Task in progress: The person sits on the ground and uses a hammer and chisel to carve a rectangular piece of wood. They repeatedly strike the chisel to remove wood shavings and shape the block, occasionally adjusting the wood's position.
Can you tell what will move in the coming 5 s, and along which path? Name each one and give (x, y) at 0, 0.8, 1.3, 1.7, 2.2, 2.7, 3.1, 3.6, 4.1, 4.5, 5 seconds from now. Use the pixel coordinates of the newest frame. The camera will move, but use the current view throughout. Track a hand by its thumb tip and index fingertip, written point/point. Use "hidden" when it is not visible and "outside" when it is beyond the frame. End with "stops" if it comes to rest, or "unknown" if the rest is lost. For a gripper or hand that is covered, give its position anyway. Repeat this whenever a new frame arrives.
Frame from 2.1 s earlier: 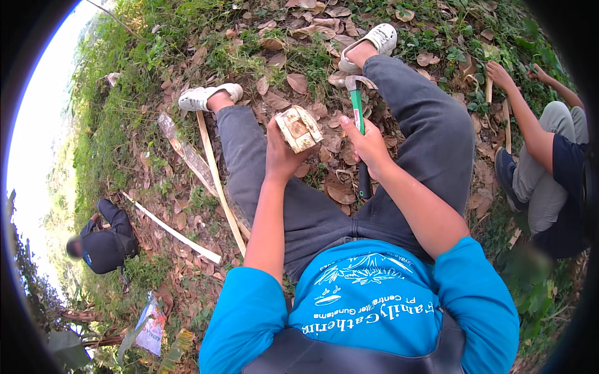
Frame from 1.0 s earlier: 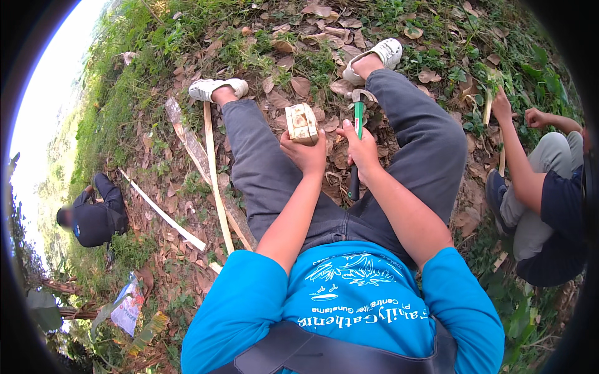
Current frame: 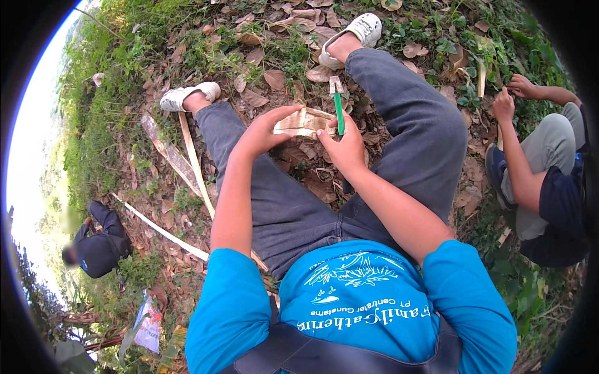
green-handled claw hammer: (341, 123) (344, 125) (340, 129) (340, 137) (338, 143) (354, 142) (348, 143) (360, 147) (347, 158) (336, 161) (325, 160)
short wooden block with bark: (304, 122) (307, 111) (272, 123) (267, 127) (272, 123) stops
left hand: (289, 138)/(300, 105) (312, 125)/(306, 92) (283, 136)/(285, 97) (279, 135)/(280, 98) (239, 165)/(220, 153) (260, 266)/(251, 267) (268, 273)/(256, 268) (257, 272)/(259, 271) (254, 274)/(256, 279) (247, 275)/(246, 277) (253, 178)/(248, 180)
right hand: (320, 130)/(333, 121) (319, 127)/(334, 130) (320, 122)/(322, 140) (322, 130)/(323, 138) (320, 139)/(329, 145) (339, 136)/(341, 140) (334, 139)/(335, 143) (346, 143)/(350, 148) (334, 157)/(343, 165) (323, 159)/(331, 167) (312, 156)/(317, 165)

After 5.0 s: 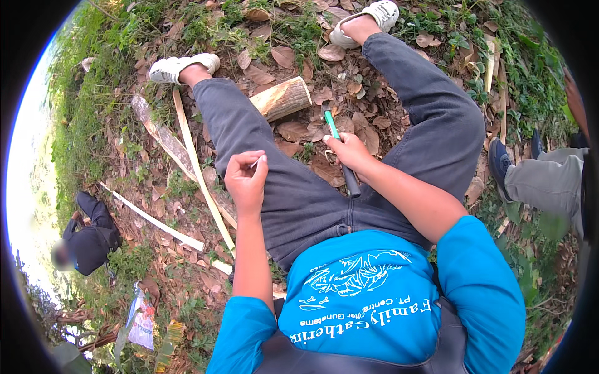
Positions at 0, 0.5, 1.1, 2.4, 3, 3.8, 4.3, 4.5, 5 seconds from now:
green-handled claw hammer: (338, 142) (368, 114) (350, 126) (351, 125) (341, 132) stops
short wooden block with bark: (277, 101) (277, 101) (289, 92) (266, 88) (271, 89) stops
small metal nail: (254, 164) (280, 95) (292, 90) hidden (265, 69) stops
left hand: (262, 158)/(256, 160) (281, 93)/(284, 93) (295, 90)/(295, 91) (273, 90)/(257, 76) (262, 65)/(266, 67) (266, 69)/(268, 68) (267, 70)/(264, 70) stops
right hand: (325, 137)/(329, 147) (353, 103)/(353, 107) (335, 121)/(333, 125) (335, 121)/(334, 124) (324, 129)/(325, 132) stops

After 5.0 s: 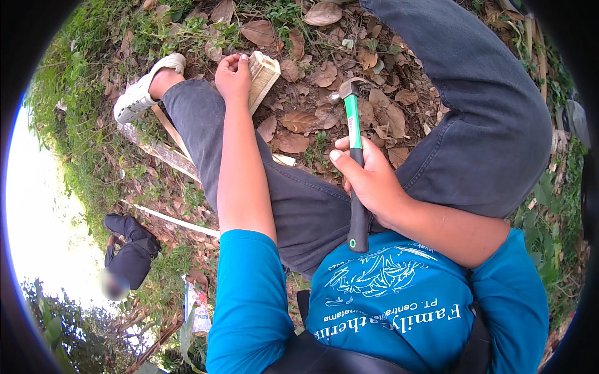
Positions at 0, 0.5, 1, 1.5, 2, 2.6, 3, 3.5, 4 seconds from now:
green-handled claw hammer: (356, 148) (340, 131) (236, 29) (262, 35) (245, 21) (303, 42) (332, 84) (331, 104) (328, 88)
short wooden block with bark: (258, 81) (258, 81) (258, 81) (258, 81) (258, 81) (256, 83) (265, 88) (270, 92) (272, 90)
small metal nail: (245, 57) (251, 54) (259, 47) (259, 46) (260, 49) hidden hidden hidden hidden
left hand: (245, 54)/(241, 56) (251, 53)/(247, 53) (257, 47)/(255, 48) (259, 48)/(258, 49) (260, 49)/(258, 49) (283, 61)/(247, 54) (292, 91)/(250, 66) (288, 98)/(259, 67) (289, 96)/(263, 66)
right hand: (332, 152)/(336, 147) (326, 142)/(328, 125) (234, 43)/(226, 28) (243, 36)/(225, 27) (244, 34)/(232, 23) (297, 55)/(287, 35) (324, 97)/(316, 79) (328, 111)/(331, 120) (327, 92)/(342, 107)

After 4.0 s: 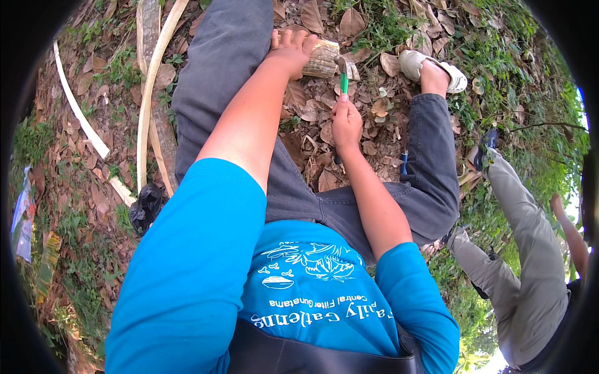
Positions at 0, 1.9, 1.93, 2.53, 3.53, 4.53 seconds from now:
green-handled claw hammer: (343, 98) (391, 118) (384, 115) (337, 100) (352, 82) (376, 113)
right hand: (342, 100)/(333, 117) (384, 113)/(362, 120) (375, 111)/(356, 119) (339, 99)/(334, 115) (355, 83)/(341, 103) (387, 117)/(357, 124)

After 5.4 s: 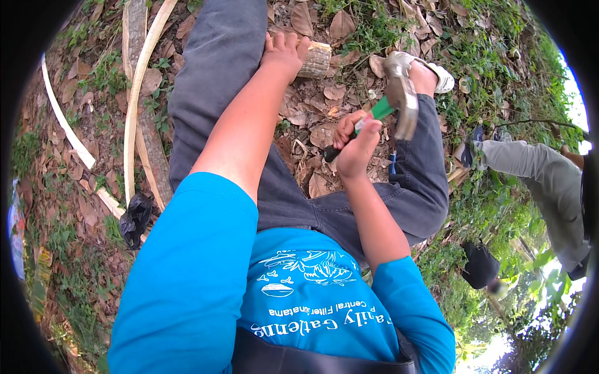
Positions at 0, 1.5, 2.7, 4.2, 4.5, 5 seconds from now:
green-handled claw hammer: (368, 120) (373, 122) (339, 100) (356, 150) (352, 135) (390, 141)
short wooden block with bark: (302, 59) (297, 58) (305, 57) (312, 148) (308, 129) (364, 118)
left hand: (281, 67)/(304, 35) (287, 61)/(301, 39) (289, 69)/(306, 34) (292, 158)/(315, 109) (285, 145)/(292, 99) (341, 131)/(355, 91)
right hand: (378, 122)/(346, 130) (387, 127)/(342, 127) (348, 93)/(332, 109) (340, 146)/(349, 123) (328, 131)/(336, 117) (390, 131)/(383, 123)

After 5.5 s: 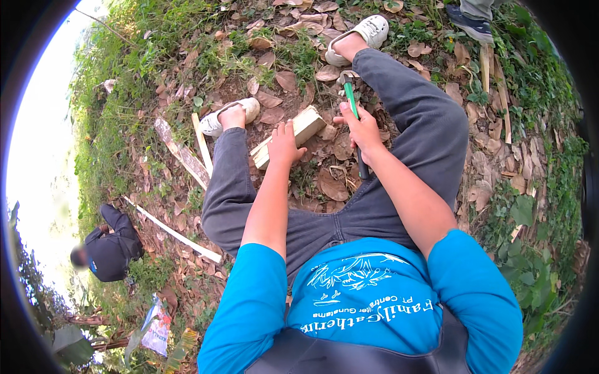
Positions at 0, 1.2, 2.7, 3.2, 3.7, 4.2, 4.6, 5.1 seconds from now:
green-handled claw hammer: (356, 117) (362, 141) (350, 162) (356, 139) (354, 140) (352, 142) stops
small metal nail: hidden hidden hidden (232, 205) (292, 134) (297, 129) (306, 116) (305, 117)
left hand: (302, 148)/(288, 120) (275, 276)/(269, 273) (261, 280)/(260, 282) (232, 207)/(231, 211) (292, 131)/(289, 125) (297, 126)/(294, 125) (307, 117)/(306, 116) (307, 117)/(306, 116)
right hand: (343, 104)/(341, 108) (350, 141)/(351, 143) (340, 160)/(342, 165) (347, 136)/(346, 141) (344, 138)/(343, 142) stops

